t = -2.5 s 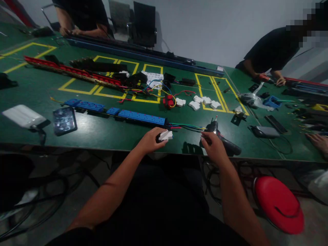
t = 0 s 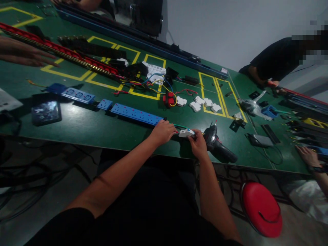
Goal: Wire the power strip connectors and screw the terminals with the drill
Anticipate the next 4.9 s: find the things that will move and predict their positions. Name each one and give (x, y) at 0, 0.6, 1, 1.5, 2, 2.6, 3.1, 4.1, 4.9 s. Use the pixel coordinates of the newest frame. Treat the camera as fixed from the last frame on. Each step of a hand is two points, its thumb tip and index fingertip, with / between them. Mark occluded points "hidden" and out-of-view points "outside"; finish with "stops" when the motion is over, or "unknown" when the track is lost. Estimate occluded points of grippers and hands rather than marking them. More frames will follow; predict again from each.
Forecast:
black cordless drill: (216, 143) (216, 143) (212, 139) (222, 145) (223, 133) (212, 125) (203, 113) (198, 112) (199, 113)
left hand: (176, 133)/(176, 132) (178, 134)/(178, 132) (178, 135)/(177, 132) (176, 135)/(177, 132) (176, 135)/(176, 132) (176, 136)/(176, 132) (180, 136)/(181, 133) (181, 135)/(179, 134) (186, 137)/(179, 132)
right hand: (188, 136)/(190, 131) (187, 138)/(188, 130) (214, 149)/(217, 138) (222, 152)/(229, 147) (219, 151)/(227, 150) (205, 139)/(210, 138) (200, 126)/(200, 123) (198, 127)/(201, 125) (198, 128)/(200, 126)

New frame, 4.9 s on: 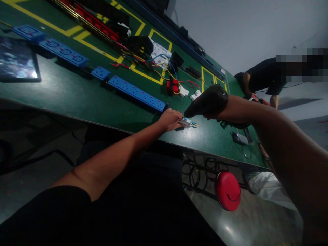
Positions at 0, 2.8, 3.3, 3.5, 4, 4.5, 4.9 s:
black cordless drill: (210, 103) (255, 130) (219, 136) (213, 137) (226, 137) stops
short red wire: (120, 65) (120, 65) (120, 65) (120, 65) (122, 61) (173, 106) (189, 135)
left hand: (186, 127)/(179, 120) (185, 125)/(182, 121) (187, 125)/(182, 121) (185, 124)/(184, 118) (123, 63)/(121, 59) (172, 107)/(178, 103) (189, 136)/(192, 133)
right hand: (207, 117)/(208, 116) (226, 134)/(223, 120) unknown

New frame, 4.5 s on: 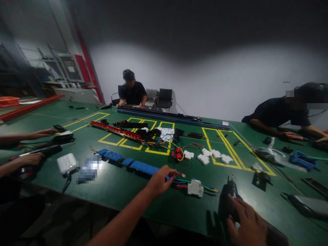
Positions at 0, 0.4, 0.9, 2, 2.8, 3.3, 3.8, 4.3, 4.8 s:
white circuit breaker: (195, 189) (195, 189) (197, 189) (194, 194) (200, 197) (201, 197) (201, 199) stops
black cordless drill: (232, 204) (232, 204) (232, 204) (232, 204) (232, 204) (232, 204) (233, 198) (241, 198) (224, 194)
short red wire: (177, 174) (206, 211) (214, 198) (213, 198) (213, 198) (209, 197) (208, 203) stops
left hand: (171, 177)/(176, 171) (199, 211)/(203, 207) (199, 194)/(199, 180) (198, 200)/(195, 191) (206, 202)/(204, 197) (204, 200)/(203, 199) (204, 201)/(203, 200) stops
right hand: (231, 213)/(231, 198) (206, 207)/(204, 205) (218, 197)/(217, 197) (213, 193)/(212, 194) (211, 196)/(210, 196) (211, 197)/(209, 194) (245, 213)/(244, 193) (254, 217)/(255, 214) (236, 208)/(236, 204)

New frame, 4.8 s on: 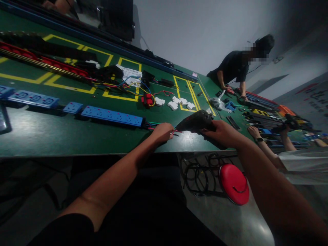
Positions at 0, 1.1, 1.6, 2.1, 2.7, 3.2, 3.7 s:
black cordless drill: (198, 123) (191, 113) (190, 114) (188, 114) stops
right hand: (201, 132)/(200, 131) (192, 125)/(192, 122) (192, 125)/(189, 120) stops

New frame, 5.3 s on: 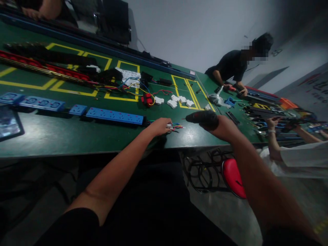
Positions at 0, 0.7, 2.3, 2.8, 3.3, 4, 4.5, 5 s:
black plastic cover: hidden hidden hidden (110, 71) (110, 67) (115, 91) (130, 106) (130, 106)
black plastic cover: hidden hidden hidden hidden hidden hidden (113, 70) (124, 65)
left hand: (171, 130)/(171, 126) (163, 130)/(164, 126) (159, 118)/(159, 115) (116, 73)/(107, 70) (105, 74)/(107, 71) (110, 95)/(107, 94) (117, 64)/(114, 68) (124, 65)/(122, 64)

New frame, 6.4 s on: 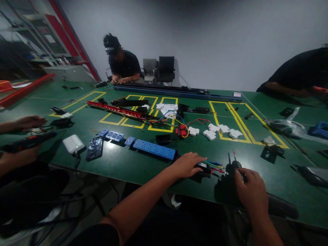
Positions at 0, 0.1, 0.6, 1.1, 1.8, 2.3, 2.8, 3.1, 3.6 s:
left hand: (203, 170)/(208, 160) (202, 171)/(206, 162) (150, 126)/(154, 123) (152, 124)/(153, 123) (154, 127)/(154, 127) (148, 119)/(148, 122) (145, 119)/(144, 118) (146, 128)/(146, 128) (158, 134)/(158, 135)

